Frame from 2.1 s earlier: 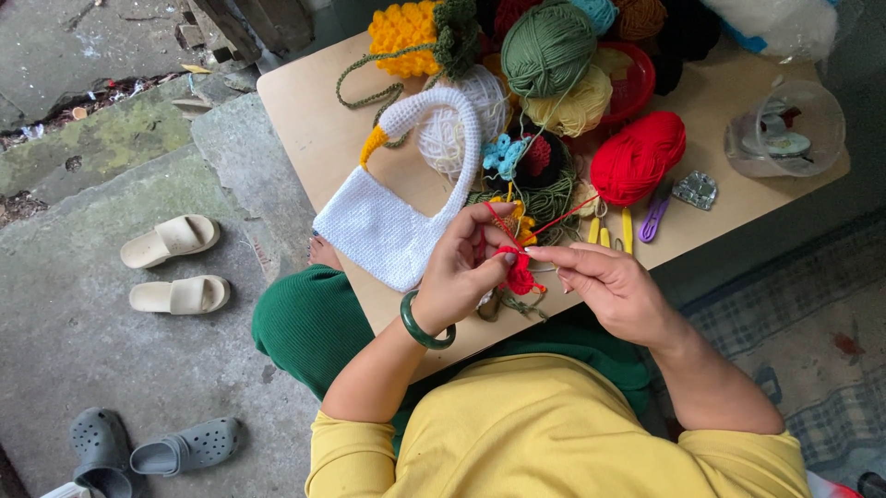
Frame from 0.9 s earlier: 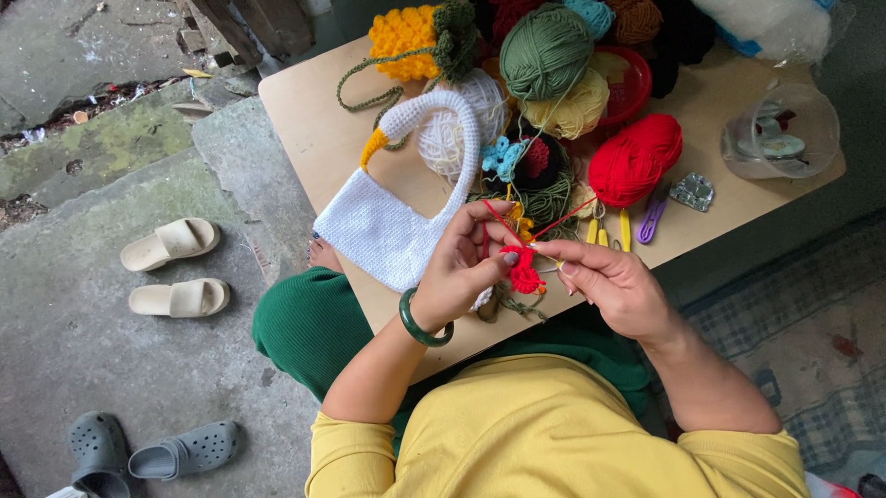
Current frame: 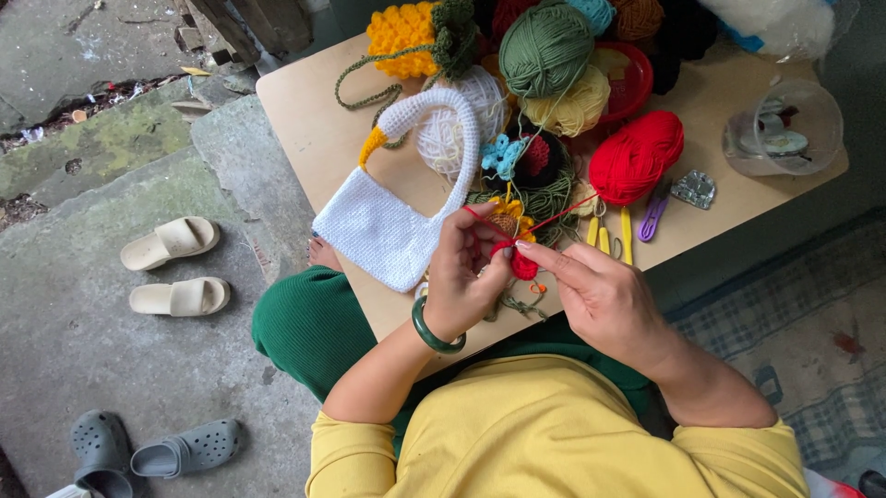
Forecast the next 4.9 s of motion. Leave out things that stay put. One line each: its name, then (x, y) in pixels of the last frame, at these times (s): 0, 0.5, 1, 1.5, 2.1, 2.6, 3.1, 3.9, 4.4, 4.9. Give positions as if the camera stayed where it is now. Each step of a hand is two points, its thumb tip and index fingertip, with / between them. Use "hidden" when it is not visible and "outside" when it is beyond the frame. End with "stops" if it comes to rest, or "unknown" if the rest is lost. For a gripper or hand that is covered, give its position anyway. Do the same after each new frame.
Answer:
small red crochet piece: (522, 263) (513, 254) (500, 243) (511, 252) (517, 253) (514, 261) (502, 264) (518, 266) (520, 275) (522, 268)
left hand: (507, 249)/(490, 202) (498, 249)/(483, 215) (493, 247)/(458, 211) (498, 244)/(464, 182) (513, 248)/(517, 203) (518, 251)/(492, 188) (502, 250)/(488, 195) (515, 253)/(501, 200) (515, 258)/(501, 205) (511, 256)/(499, 215)
right hand: (564, 267)/(522, 246) (551, 263)/(514, 242) (520, 255)/(509, 234) (544, 249)/(515, 232) (544, 258)/(518, 232) (543, 256)/(527, 229) (550, 258)/(532, 246) (550, 262)/(533, 239) (567, 269)/(528, 247) (567, 269)/(522, 245)

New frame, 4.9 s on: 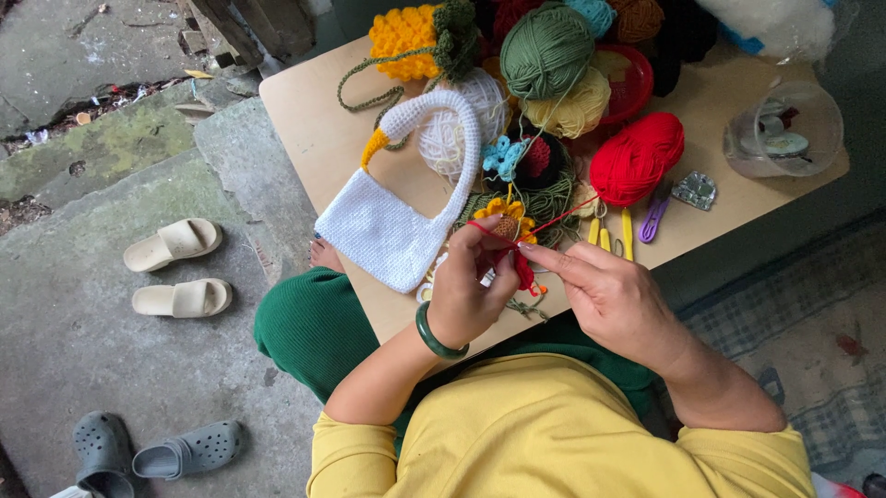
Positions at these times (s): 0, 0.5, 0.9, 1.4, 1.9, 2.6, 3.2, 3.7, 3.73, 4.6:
small red crochet piece: (522, 270) (520, 259) (509, 249) (476, 269) (469, 281) (467, 286) (448, 289) stops
yellow-handled crochet hook: hidden hidden (528, 255) (510, 258) (494, 260) (482, 270) (482, 273) (485, 285) (484, 285) (479, 275)
left hand: (511, 258)/(499, 217) (515, 255)/(502, 228) (506, 247)/(479, 217) (463, 256)/(424, 201) (459, 266)/(426, 213) (469, 274)/(430, 222) (453, 281)/(429, 223) (452, 287)/(443, 229) (452, 287)/(443, 229) (456, 279)/(440, 229)
right hand: (567, 271)/(521, 247) (559, 264)/(519, 239) (531, 255)/(515, 231) (514, 256)/(474, 243) (502, 266)/(476, 249) (486, 274)/(469, 250) (499, 280)/(484, 273) (504, 286)/(488, 281) (504, 286)/(487, 281) (497, 283)/(476, 269)

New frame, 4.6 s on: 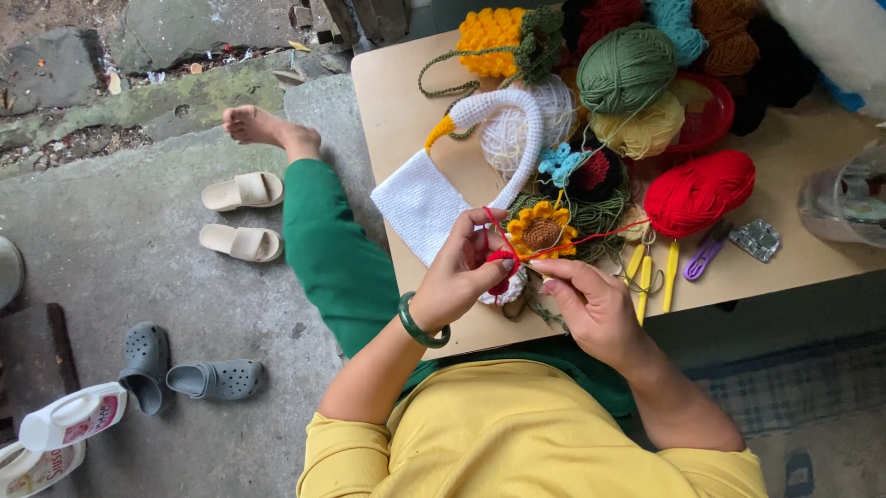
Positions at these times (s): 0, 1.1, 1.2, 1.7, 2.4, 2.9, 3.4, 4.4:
small red crochet piece: (500, 271) (492, 284) (492, 285) (497, 281) (522, 281) (526, 285) (522, 290) (519, 287)
yellow-handled crochet hook: (534, 267) (536, 281) (537, 281) (537, 280) (555, 277) (553, 273) (554, 279) hidden
left hand: (509, 267)/(505, 215) (504, 273)/(505, 217) (504, 273)/(506, 216) (505, 269)/(514, 221) (529, 278)/(525, 220) (527, 275)/(512, 210) (522, 278)/(504, 212) (508, 271)/(496, 228)
right hand: (550, 279)/(533, 260) (552, 289)/(539, 279) (552, 289)/(539, 279) (553, 290)/(538, 279) (561, 278)/(544, 258) (558, 277)/(543, 253) (557, 284)/(540, 263) (565, 288)/(521, 264)

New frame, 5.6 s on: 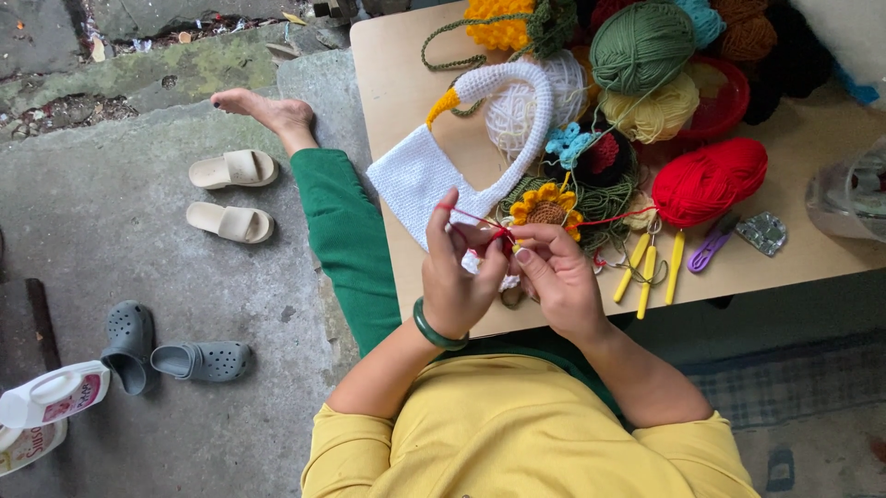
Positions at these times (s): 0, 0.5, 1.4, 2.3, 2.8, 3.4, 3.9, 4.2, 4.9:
small red crochet piece: (501, 242) (501, 258) (506, 249) (494, 265) (503, 264) (500, 269) (499, 259) (495, 259) (499, 269)
yellow-handled crochet hook: (516, 249) (523, 249) (535, 248) (525, 249) (541, 273) hidden hidden hidden hidden
left hand: (495, 242)/(447, 192) (494, 247)/(460, 179) (511, 252)/(502, 201) (500, 257)/(486, 196) (510, 263)/(499, 198) (505, 263)/(487, 202) (503, 262)/(476, 199) (501, 257)/(480, 215) (500, 256)/(462, 189)
right hand: (521, 250)/(512, 232) (543, 255)/(510, 236) (536, 259)/(521, 223) (543, 267)/(527, 252) (545, 277)/(526, 251) (551, 278)/(524, 260) (547, 273)/(517, 249) (545, 273)/(515, 246) (520, 263)/(506, 243)

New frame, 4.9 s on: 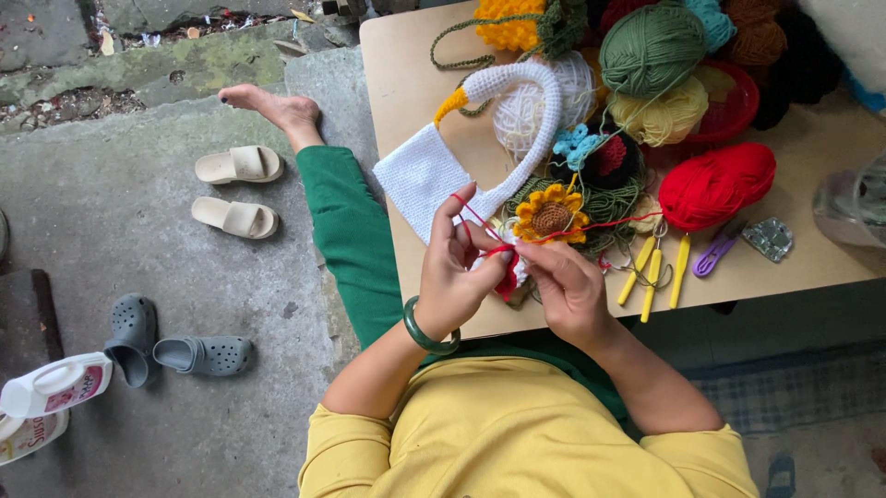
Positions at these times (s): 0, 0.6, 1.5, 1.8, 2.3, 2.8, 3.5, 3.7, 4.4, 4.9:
small red crochet piece: (505, 270) (504, 259) (496, 256) (495, 255) (497, 254) (504, 253) (505, 254) (512, 254) (516, 264) (508, 265)
yellow-handled crochet hook: hidden hidden (529, 253) (534, 256) (534, 264) (539, 254) (555, 275) (546, 269) (542, 269) hidden
left hand: (507, 257)/(470, 189) (504, 261)/(482, 189) (507, 257)/(487, 192) (502, 259)/(492, 194) (499, 253)/(496, 195) (508, 256)/(502, 196) (508, 255)/(503, 199) (519, 254)/(512, 200) (525, 263)/(498, 196) (518, 266)/(499, 196)
right hand: (527, 264)/(513, 244) (548, 271)/(518, 247) (541, 266)/(529, 255) (550, 270)/(534, 260) (553, 271)/(535, 263) (554, 269)/(540, 254) (561, 281)/(546, 263) (550, 275)/(533, 245) (544, 275)/(530, 249) (557, 276)/(527, 256)

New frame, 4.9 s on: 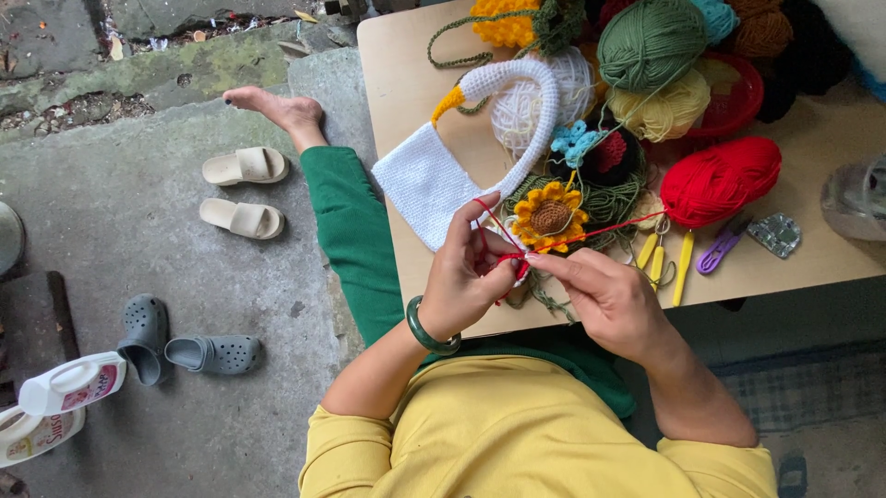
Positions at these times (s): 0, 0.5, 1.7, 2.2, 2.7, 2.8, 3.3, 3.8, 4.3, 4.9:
left hand: (520, 266)/(500, 195) (504, 252)/(492, 206) (509, 256)/(469, 185) (500, 250)/(477, 184) (517, 253)/(487, 188) (517, 253)/(491, 187) (507, 257)/(488, 188) (525, 263)/(514, 198) (512, 261)/(499, 201) (499, 258)/(485, 205)
right hand: (559, 275)/(529, 255) (554, 271)/(518, 247) (532, 261)/(517, 246) (548, 268)/(523, 244) (542, 260)/(530, 227) (536, 259)/(527, 231) (550, 268)/(536, 257) (548, 273)/(529, 244) (549, 277)/(529, 258) (556, 275)/(520, 250)

